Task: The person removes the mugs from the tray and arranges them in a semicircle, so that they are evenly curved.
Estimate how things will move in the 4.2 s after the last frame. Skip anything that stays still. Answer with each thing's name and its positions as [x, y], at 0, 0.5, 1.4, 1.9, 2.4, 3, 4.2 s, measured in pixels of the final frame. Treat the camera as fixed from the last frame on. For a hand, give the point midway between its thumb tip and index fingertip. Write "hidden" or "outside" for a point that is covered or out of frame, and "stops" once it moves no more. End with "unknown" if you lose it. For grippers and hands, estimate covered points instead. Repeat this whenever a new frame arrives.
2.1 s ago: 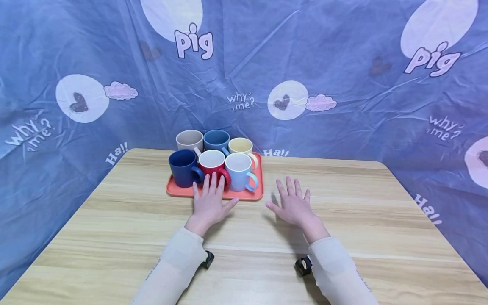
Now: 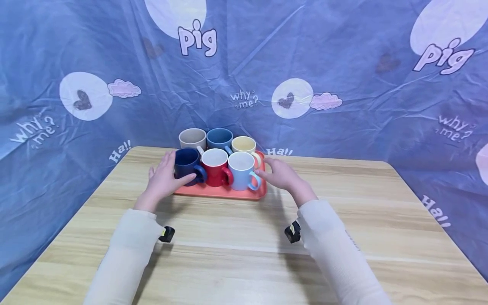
light blue mug with white inside: [242, 171] [242, 171] [241, 171] [242, 171] [242, 171] [244, 174] [291, 159]
left hand: [187, 163] [178, 173] [183, 183] [183, 183] unknown
right hand: [263, 165] [259, 173] [255, 176] [256, 174] [257, 175] [262, 176] [315, 162]

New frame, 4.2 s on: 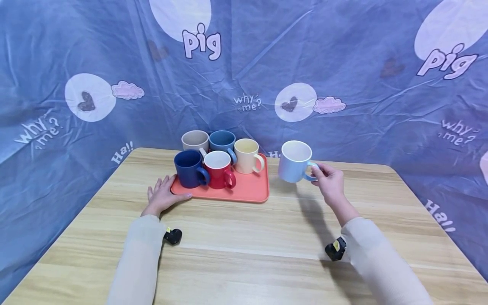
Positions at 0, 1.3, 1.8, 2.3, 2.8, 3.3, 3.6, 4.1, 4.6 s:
light blue mug with white inside: [294, 162] [311, 169] [314, 169] [317, 167] stops
right hand: [318, 165] [332, 171] [338, 170] [344, 167] [346, 164] [346, 161] [351, 156] [350, 141] [328, 134]

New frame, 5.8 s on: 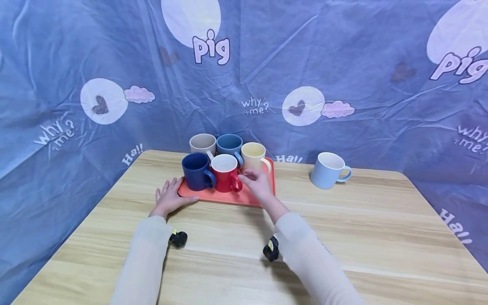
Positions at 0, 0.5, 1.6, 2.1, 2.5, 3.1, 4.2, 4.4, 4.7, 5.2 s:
red mug with white inside: [225, 173] [225, 173] [227, 175] [234, 178] [251, 171] [289, 168] [350, 183] [355, 185] stops
right hand: [244, 174] [237, 178] [242, 179] [253, 179] [274, 175] [317, 174] [380, 192] stops

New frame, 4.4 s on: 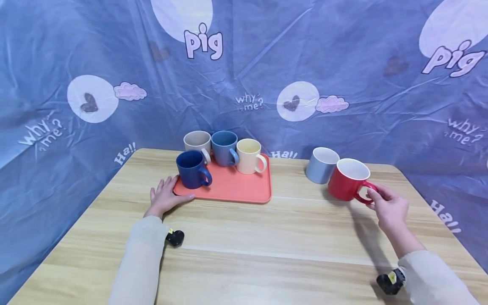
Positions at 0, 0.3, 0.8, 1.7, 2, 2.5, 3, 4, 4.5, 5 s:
right hand: [377, 188] [378, 189] [376, 189] [374, 184] [374, 182] [374, 180] [375, 179] [378, 174] [388, 165] [353, 145]

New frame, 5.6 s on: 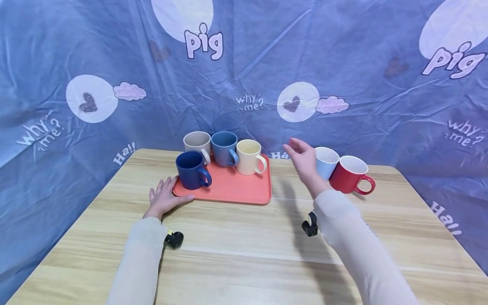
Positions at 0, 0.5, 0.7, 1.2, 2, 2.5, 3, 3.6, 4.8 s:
navy blue mug: [191, 169] [191, 169] [191, 169] [191, 169] [193, 171] [197, 174] [203, 176] [212, 175] [284, 166]
right hand: [292, 142] [244, 157] [232, 161] [210, 173] [205, 177] [210, 177] [218, 177] [231, 175] [310, 173]

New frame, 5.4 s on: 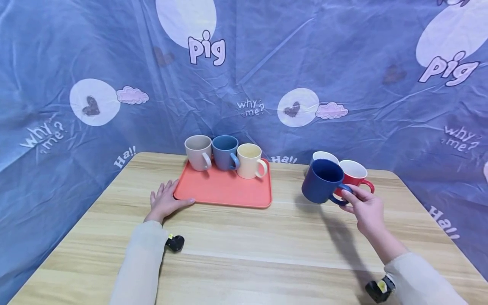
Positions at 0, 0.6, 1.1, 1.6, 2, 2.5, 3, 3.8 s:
navy blue mug: [323, 181] [345, 193] [356, 200] [364, 204] [370, 205] [369, 202] [367, 199] [366, 195]
right hand: [351, 190] [374, 203] [387, 211] [393, 215] [399, 216] [399, 212] [396, 209] [396, 203]

